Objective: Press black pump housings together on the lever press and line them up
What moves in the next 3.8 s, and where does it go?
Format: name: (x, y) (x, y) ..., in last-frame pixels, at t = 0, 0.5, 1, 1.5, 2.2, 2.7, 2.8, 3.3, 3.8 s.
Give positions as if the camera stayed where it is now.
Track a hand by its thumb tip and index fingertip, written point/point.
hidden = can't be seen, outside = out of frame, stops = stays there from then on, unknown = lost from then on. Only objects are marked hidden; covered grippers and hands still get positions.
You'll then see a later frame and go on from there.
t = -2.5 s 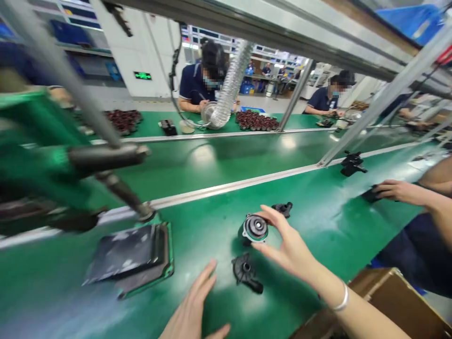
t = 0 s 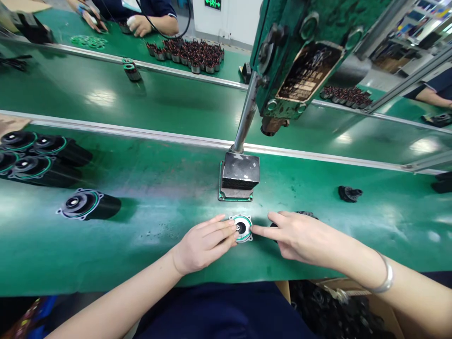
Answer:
black pump body with green seal: (241, 229) (241, 228) (241, 231) (236, 234) (237, 234) (235, 229) (231, 230) stops
black impeller rotor: (274, 229) (270, 258) (256, 228) (239, 231) (239, 231) (238, 226) hidden hidden hidden
black pump cover with spout: (307, 216) (307, 216) (307, 216) (307, 216) (305, 223) (256, 223) (247, 227) (243, 227) (243, 228)
left hand: (231, 242)/(239, 240) (233, 243)/(244, 231) (246, 243)/(238, 204) (244, 245)/(238, 208) (241, 244)/(235, 208) (246, 248)/(236, 212) (245, 248)/(237, 213) stops
right hand: (282, 236)/(254, 228) (277, 259)/(253, 237) (259, 236)/(252, 221) (247, 240)/(234, 223) (307, 225)/(309, 215) (262, 229)/(262, 217) (249, 233)/(247, 221) (245, 236)/(240, 222) (245, 236)/(240, 222)

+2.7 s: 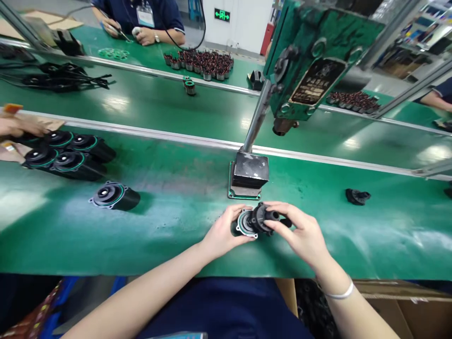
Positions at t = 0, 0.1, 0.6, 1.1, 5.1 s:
black pump body with green seal: (244, 224) (239, 223) (235, 218) (236, 218) hidden
black pump cover with spout: (264, 218) (255, 221) (248, 219) (249, 219) hidden
cluster of black pump bodies: (69, 154) (69, 154) (69, 154) (69, 154) (85, 158)
left hand: (254, 241)/(246, 208) (254, 242)/(246, 209) (251, 240)/(248, 208) (252, 239)/(248, 207) (86, 135)/(79, 134)
right hand: (270, 223)/(270, 212) (258, 226)/(257, 215) (254, 229)/(250, 216) (254, 229)/(250, 216) unknown

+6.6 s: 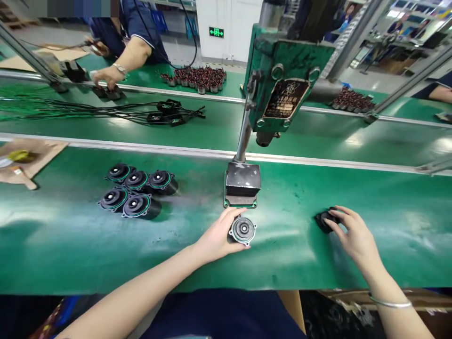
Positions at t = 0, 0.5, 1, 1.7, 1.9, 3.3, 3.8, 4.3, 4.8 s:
black pump cover with spout: (327, 220) (286, 233) (250, 229) (252, 231) (252, 232) (256, 158) (256, 159) (287, 233) (451, 207)
black pump body with green seal: (242, 231) (244, 232) (239, 234) (240, 235) (239, 238) (247, 169) (247, 169) (276, 234) (432, 210)
left hand: (247, 247)/(246, 211) (247, 246)/(240, 216) (246, 245)/(241, 216) (245, 244)/(241, 216) (245, 243)/(243, 215) (258, 177)/(253, 150) (259, 181)/(253, 152) (280, 256)/(280, 221) (225, 242)/(227, 222)
right hand: (328, 221)/(330, 212) (282, 236)/(286, 230) (241, 231)/(251, 223) stops

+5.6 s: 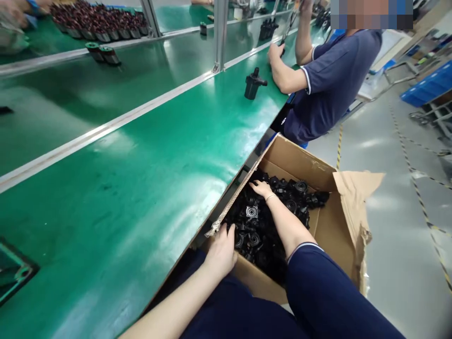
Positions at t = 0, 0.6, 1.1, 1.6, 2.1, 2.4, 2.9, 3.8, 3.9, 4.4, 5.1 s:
handful of black pump covers: hidden (247, 212) (246, 212) (258, 218) (288, 169) (98, 196) (56, 214) (38, 198) (66, 202) (89, 204) (75, 209)
left hand: (233, 254)/(233, 226) (251, 224)/(237, 206) (252, 222)/(247, 207) (265, 236)/(255, 210) (298, 207)/(285, 148) (144, 208)/(99, 175) (81, 240)/(2, 218) (112, 191)/(103, 167) (69, 141)/(47, 119) (84, 151)/(80, 154) (240, 255)/(233, 221)
right hand: (250, 184)/(255, 185) (244, 189)/(246, 193) (242, 200)/(242, 206) (259, 208)/(256, 210) (307, 162)/(286, 141) (81, 177)/(115, 161) (27, 183)/(49, 164) (105, 137)/(119, 131) (104, 139)/(115, 129) (225, 106)/(219, 106) (236, 210)/(240, 210)

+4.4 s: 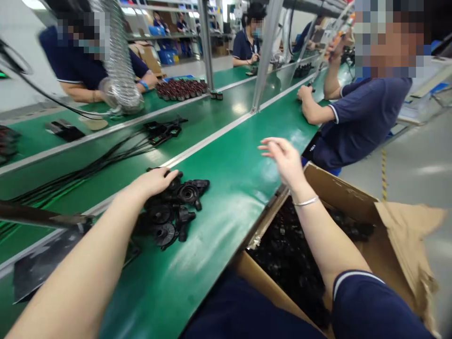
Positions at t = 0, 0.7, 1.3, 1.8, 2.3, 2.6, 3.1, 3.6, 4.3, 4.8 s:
handful of black pump covers: hidden hidden (278, 256) (275, 256) (273, 249) (308, 234) (239, 172) (201, 186) (198, 211) (191, 216)
left hand: (175, 171)/(169, 173) (274, 272)/(266, 237) (272, 277)/(269, 236) (269, 275)/(271, 240) (272, 265)/(271, 235) (312, 256)/(307, 219) (244, 190)/(231, 165) (206, 206)/(206, 185) (155, 299)/(137, 261) outside
right hand: (271, 145)/(263, 142) (267, 228)/(270, 229) (274, 240)/(274, 244) (271, 241)/(271, 249) (269, 233)/(265, 243) (304, 217)/(298, 217) (226, 160)/(228, 160) (177, 173)/(187, 169) (222, 199)/(230, 187) (168, 242)/(179, 220)

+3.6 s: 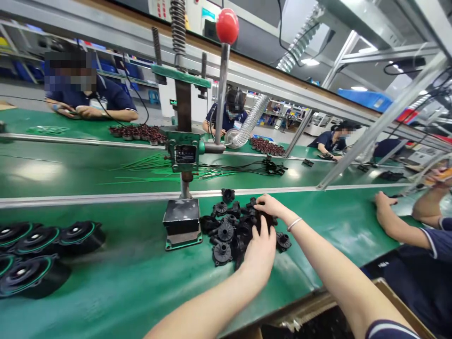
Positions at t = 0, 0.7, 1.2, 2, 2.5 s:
black pump body with green seal: (32, 276) (32, 276) (27, 281) (173, 280) (168, 284)
handful of black pump covers: (263, 224) (259, 243) (251, 243) stops
black pump cover with spout: hidden hidden (253, 255) (198, 293) (192, 270)
left hand: (266, 245)/(273, 227) (228, 285)/(235, 247) (21, 300)/(39, 250) (175, 301)/(171, 256) (165, 303)/(170, 265)
right hand: (253, 204)/(257, 205) (279, 248)/(283, 242) (247, 250)/(255, 240) (203, 298)/(208, 287) (192, 259)/(198, 264)

